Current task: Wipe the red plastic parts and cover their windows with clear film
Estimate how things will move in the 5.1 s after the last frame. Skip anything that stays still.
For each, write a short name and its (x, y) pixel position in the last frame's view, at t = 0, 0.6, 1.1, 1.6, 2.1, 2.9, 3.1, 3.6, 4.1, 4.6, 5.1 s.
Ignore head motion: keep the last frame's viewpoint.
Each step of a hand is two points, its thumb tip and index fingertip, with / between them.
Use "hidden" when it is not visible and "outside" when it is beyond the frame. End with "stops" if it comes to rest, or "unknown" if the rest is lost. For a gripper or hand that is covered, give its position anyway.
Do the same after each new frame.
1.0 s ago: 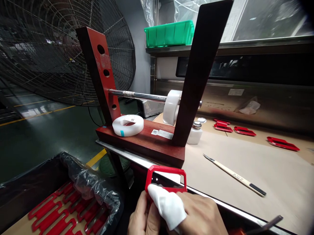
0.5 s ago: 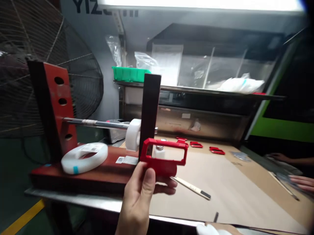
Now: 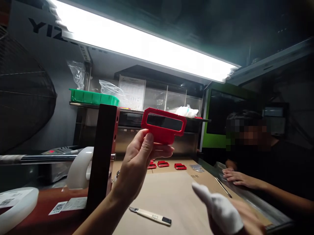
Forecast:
red plastic part with window: (163, 125) (165, 112) (167, 98) (170, 88) (165, 79) (154, 79) (156, 80) (150, 82) (153, 79) (158, 81) (163, 82)
white wiping cloth: hidden (219, 136) (223, 128) (218, 114) (203, 115) (219, 93) (221, 94) (203, 104) (184, 104) (176, 95) (166, 99)
left hand: (152, 132)/(159, 132) (155, 119)/(163, 122) (154, 108)/(162, 113) (157, 99)/(164, 104) (150, 89)/(157, 98) (140, 87)/(152, 93) (141, 89)/(153, 96) (137, 93)/(145, 103) (141, 91)/(145, 104) (146, 92)/(152, 103) (151, 93)/(159, 101)

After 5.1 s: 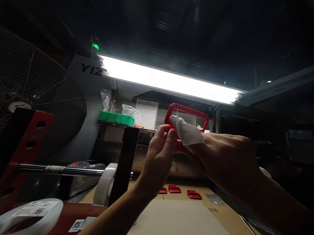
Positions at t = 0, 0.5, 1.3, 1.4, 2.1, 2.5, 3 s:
red plastic part with window: (186, 121) (186, 121) (178, 120) (176, 120) (175, 120) (173, 122) (172, 124)
white wiping cloth: (187, 132) (188, 134) (198, 154) (198, 155) (200, 149) (210, 141) (211, 146)
left hand: (177, 128)/(184, 134) (177, 128)/(184, 132) (168, 126)/(175, 132) (168, 126)/(175, 130) (166, 126)/(174, 130) (163, 127)/(174, 130) (162, 128)/(173, 133)
right hand: (189, 136)/(184, 133) (188, 137)/(183, 137) (193, 157)/(197, 164) (194, 158)/(198, 167) (195, 154)/(190, 152) (206, 146)/(202, 146) (204, 151)/(205, 157)

